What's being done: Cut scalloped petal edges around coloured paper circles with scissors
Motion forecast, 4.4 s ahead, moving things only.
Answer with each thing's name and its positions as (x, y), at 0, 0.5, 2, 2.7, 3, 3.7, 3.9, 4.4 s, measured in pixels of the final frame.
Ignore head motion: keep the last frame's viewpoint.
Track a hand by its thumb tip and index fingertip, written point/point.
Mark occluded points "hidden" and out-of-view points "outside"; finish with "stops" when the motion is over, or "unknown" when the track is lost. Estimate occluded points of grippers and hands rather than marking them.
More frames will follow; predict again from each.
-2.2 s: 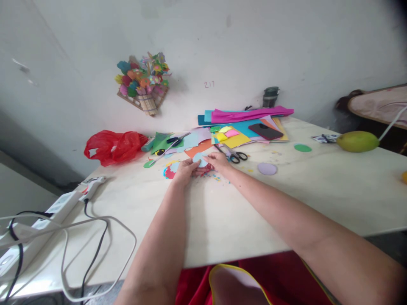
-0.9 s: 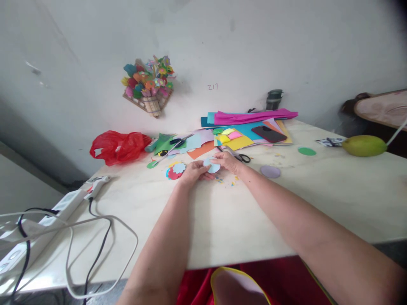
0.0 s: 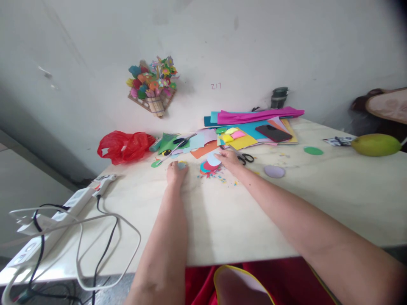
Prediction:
red scalloped paper flower: (178, 172) (180, 171) hidden (173, 163) (177, 168) stops
left hand: (187, 167)/(179, 162) (176, 159)/(177, 162) (185, 172)/(183, 161) (177, 162)/(177, 160) (168, 158)/(171, 156) (202, 157)/(200, 151) (209, 161)/(208, 158) (212, 160)/(209, 162)

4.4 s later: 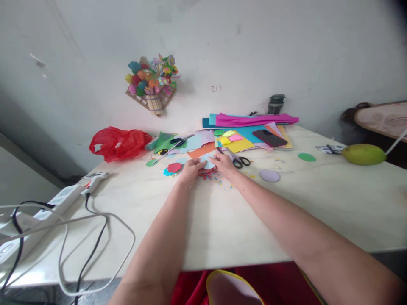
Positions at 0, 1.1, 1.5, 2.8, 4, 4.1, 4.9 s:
light blue paper circle: (207, 162) (210, 166) (208, 164) (201, 159) (195, 157) (195, 157) (198, 159)
black-handled scissors: (237, 159) (237, 159) (237, 159) (230, 152) (228, 151) (226, 152) (217, 163)
left hand: (209, 162)/(206, 164) (210, 165)/(205, 167) (210, 163)/(206, 166) (204, 157)/(203, 157) (197, 155)/(197, 156) (197, 155)/(197, 156) (200, 157)/(199, 157)
right hand: (207, 157)/(214, 163) (208, 160)/(211, 163) (207, 159)/(211, 162) (228, 153)/(227, 153) (226, 155)/(228, 155) (221, 155)/(223, 156) (213, 165)/(215, 169)

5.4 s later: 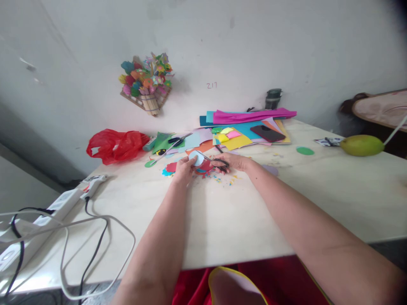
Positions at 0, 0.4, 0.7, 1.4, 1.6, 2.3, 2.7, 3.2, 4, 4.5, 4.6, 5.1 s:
black-handled scissors: (214, 162) (214, 162) (213, 162) (213, 162) (212, 162) (213, 161) (212, 162) (210, 160) (203, 157) stops
right hand: (210, 164)/(214, 168) (210, 165)/(214, 168) (210, 165)/(215, 168) (210, 164)/(214, 167) (210, 165)/(214, 167) (209, 164)/(214, 168) (208, 165)/(213, 167) (205, 162)/(211, 166) (200, 158)/(206, 166) (197, 158)/(203, 166) stops

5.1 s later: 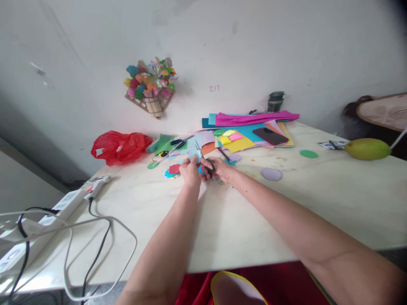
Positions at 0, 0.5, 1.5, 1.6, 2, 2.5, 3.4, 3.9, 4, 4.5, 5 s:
light blue paper circle: (194, 155) (195, 155) (210, 164) (209, 164) (206, 161) (200, 158) (200, 160) stops
black-handled scissors: (204, 158) (204, 159) (216, 152) (216, 152) (217, 149) (220, 150) (220, 163) stops
left hand: (196, 154)/(194, 162) (196, 154)/(194, 162) (213, 164)/(211, 166) (213, 164)/(211, 166) (211, 161)/(209, 160) (205, 158)/(203, 157) (204, 161)/(203, 159) stops
right hand: (199, 161)/(204, 169) (197, 161)/(205, 167) (213, 161)/(213, 154) (213, 162)/(213, 155) (210, 157)/(213, 150) (211, 153)/(216, 152) (216, 170)/(221, 171) stops

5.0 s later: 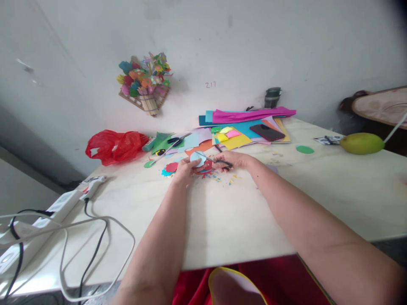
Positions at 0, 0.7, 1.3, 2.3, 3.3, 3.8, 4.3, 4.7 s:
left hand: (202, 160)/(202, 159) (203, 159)/(196, 153) (204, 158)/(192, 150) (203, 158)/(199, 155) (201, 160)/(201, 157) stops
right hand: (212, 168)/(217, 169) (212, 167)/(217, 169) (211, 167)/(216, 169) (210, 168)/(214, 167) (209, 165)/(210, 165) (206, 166)/(209, 164) stops

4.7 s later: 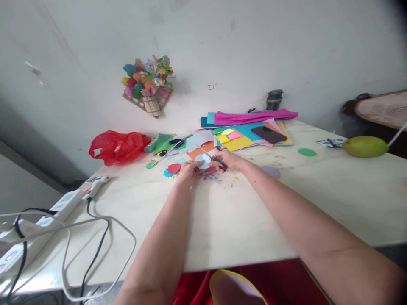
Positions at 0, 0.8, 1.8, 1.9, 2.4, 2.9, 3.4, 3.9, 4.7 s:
light blue paper circle: (203, 161) (209, 168) (196, 157) stops
left hand: (203, 161)/(200, 161) (212, 169)/(211, 167) (199, 158)/(197, 155) (199, 158)/(197, 154) (199, 160)/(198, 158) stops
right hand: (207, 166)/(212, 164) (213, 160)/(211, 153) (209, 163)/(216, 167) (209, 164)/(216, 168) (210, 168)/(216, 169) stops

